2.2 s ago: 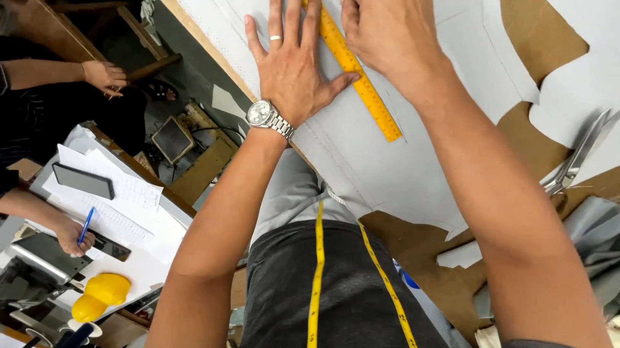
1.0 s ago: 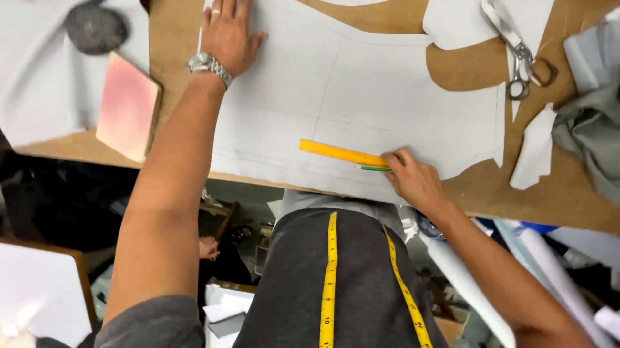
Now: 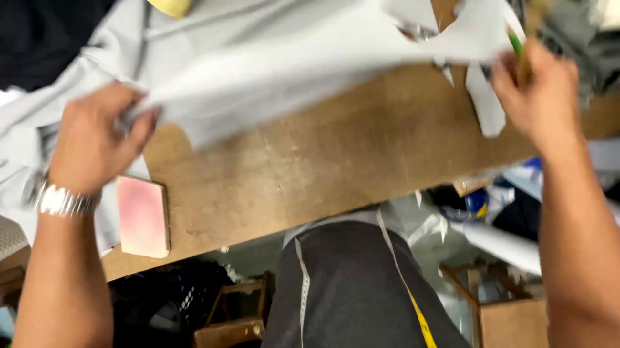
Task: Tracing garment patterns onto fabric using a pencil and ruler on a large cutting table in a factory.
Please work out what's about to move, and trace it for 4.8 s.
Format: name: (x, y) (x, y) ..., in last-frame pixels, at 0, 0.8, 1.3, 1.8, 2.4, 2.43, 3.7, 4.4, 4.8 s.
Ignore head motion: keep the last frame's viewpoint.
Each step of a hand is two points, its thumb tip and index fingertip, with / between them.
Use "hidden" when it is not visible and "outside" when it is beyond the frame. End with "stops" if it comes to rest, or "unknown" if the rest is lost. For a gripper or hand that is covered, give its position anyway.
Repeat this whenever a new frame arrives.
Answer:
yellow ruler: (529, 39) (420, 142) (462, 91) (466, 109) (455, 121) (455, 121) (460, 119) (443, 101) (386, 133)
green pencil: (515, 43) (472, 89) (454, 108) hidden hidden hidden (470, 136) hidden hidden
light gray cut fabric panel with pencil lines: (320, 58) (309, 157) (309, 155) (321, 137) (309, 154) (308, 155) (352, 130) (388, 128) (359, 255)
left hand: (157, 115)/(153, 104) (244, 200)/(226, 181) (221, 141)/(204, 115) (198, 154)/(172, 154) (204, 173)/(180, 178) (205, 177)/(179, 182) (298, 165)/(277, 153) (361, 151)/(350, 150) (328, 229)/(325, 228)
right hand: (491, 71)/(497, 64) (423, 160)/(426, 151) (450, 119)/(453, 114) (452, 137)/(464, 141) (434, 144)/(452, 137) (434, 144)/(452, 136) (465, 146)/(466, 155) (437, 104)/(434, 114) (379, 129)/(381, 130)

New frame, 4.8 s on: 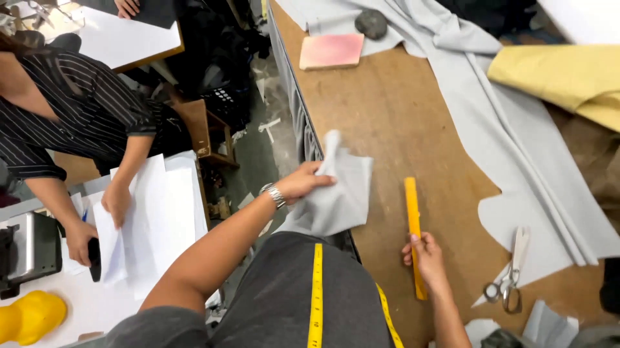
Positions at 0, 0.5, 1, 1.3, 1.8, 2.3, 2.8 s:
yellow ruler: (415, 237) (398, 197) (440, 258) (455, 242) (457, 248) stops
green pencil: hidden (409, 192) (447, 268) (463, 261) (376, 188) (389, 213) (455, 193)
light gray cut fabric panel with pencil lines: (334, 191) (323, 26) (405, 150) (403, 168) (396, 114) (398, 133) (387, 109)
left hand: (336, 180)/(334, 179) (330, 11)/(330, 11) (384, 130)/(389, 121) (371, 192)/(380, 181) (378, 119)/(389, 106) (382, 107)/(387, 97) (356, 92)/(367, 86)
right hand: (414, 235)/(412, 238) (403, 195)/(396, 201) (435, 261)/(428, 275) (458, 244)/(461, 254) (378, 189)/(388, 182) (385, 201)/(391, 198) (444, 182)/(458, 187)

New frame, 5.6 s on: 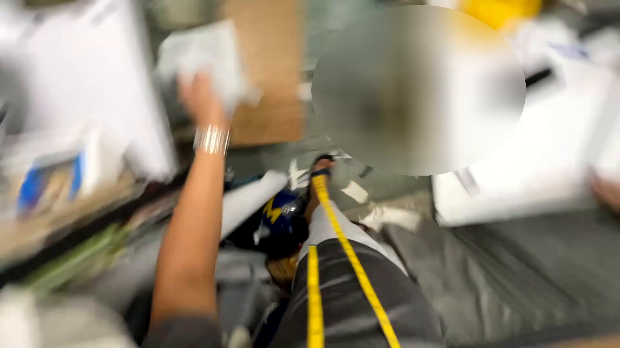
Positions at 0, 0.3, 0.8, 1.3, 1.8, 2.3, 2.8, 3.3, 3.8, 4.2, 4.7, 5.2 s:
light gray cut fabric panel with pencil lines: (205, 60) (377, 208) outside outside hidden hidden hidden hidden hidden hidden hidden hidden
large light gray fabric sheet: outside outside outside outside outside outside outside outside outside outside outside (560, 343)
left hand: (201, 84)/(193, 73) (362, 212)/(365, 201) outside outside outside outside outside outside outside outside outside outside

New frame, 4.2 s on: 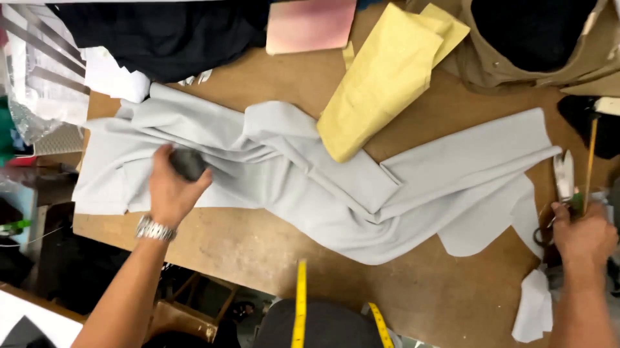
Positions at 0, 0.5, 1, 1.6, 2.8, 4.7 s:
yellow ruler: (589, 174) (507, 224) (459, 230) (451, 270) (416, 228) hidden
green pencil: (542, 235) (507, 253) hidden hidden hidden hidden
large light gray fabric sheet: (305, 184) (305, 184) (286, 189) (290, 190) (305, 175) (359, 212)
dark round stone weight: (187, 163) (298, 10) hidden hidden hidden hidden
left hand: (209, 172)/(169, 145) (310, 29)/outside (253, 204)/(234, 179) (224, 146)/(224, 140) (216, 194)/(185, 189) (193, 149)/(154, 118)
right hand: (555, 201)/(584, 211) (502, 251)/(510, 269) (460, 243)/(484, 232) (452, 270)/(469, 285) (431, 237)/(447, 249) unknown

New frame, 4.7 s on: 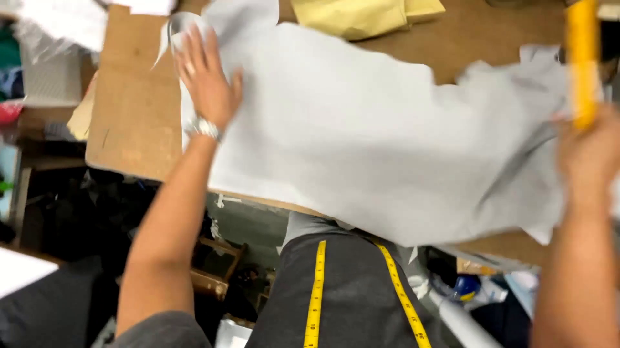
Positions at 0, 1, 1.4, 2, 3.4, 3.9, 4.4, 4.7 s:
yellow ruler: hidden (527, 106) (495, 115) (494, 195) (587, 240) (512, 128) (499, 102) (498, 74)
large light gray fabric sheet: (387, 145) (383, 141) (394, 144) (376, 145) (448, 166) (407, 166) (376, 158) (361, 149)
left hand: (236, 69)/(204, 28) (246, 106)/(230, 83) (269, 96)/(253, 73) (240, 98)/(224, 72) (495, 86)/(507, 63) (411, 149)/(416, 120) (258, 120)/(245, 96) (210, 71)/(195, 49)

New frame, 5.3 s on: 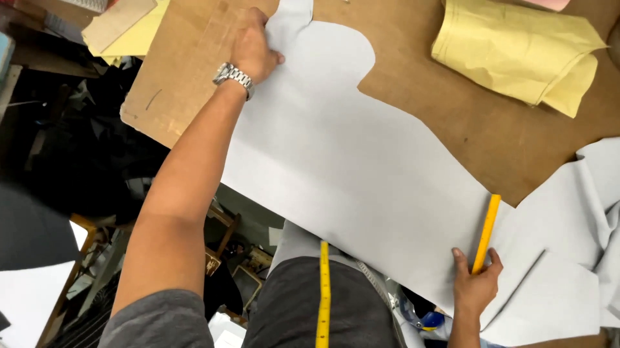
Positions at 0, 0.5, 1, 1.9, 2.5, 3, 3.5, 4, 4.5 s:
yellow ruler: (483, 242) (526, 247) (562, 250) (526, 260) (454, 179) (374, 75) (393, 60) (387, 59) (380, 59)
large light gray fabric sheet: (397, 189) (404, 204) (423, 214) (415, 200) (401, 196) (385, 188) (373, 190) (372, 186) (374, 178)
left hand: (277, 58)/(263, 28) (305, 110)/(289, 75) (316, 110)/(304, 73) (214, 123)/(198, 110) (214, 148)/(181, 138) (269, 196)/(269, 200) (270, 205)/(269, 206) (238, 200)/(213, 204) (293, 149)/(269, 118)
right hand: (456, 250)/(491, 253) (514, 262)/(521, 263) (535, 272)/(550, 260) (506, 269)/(531, 270) (444, 199)/(454, 192) (392, 99)/(404, 86) (385, 95)/(397, 89) (381, 94)/(392, 91) (375, 101)/(387, 95)

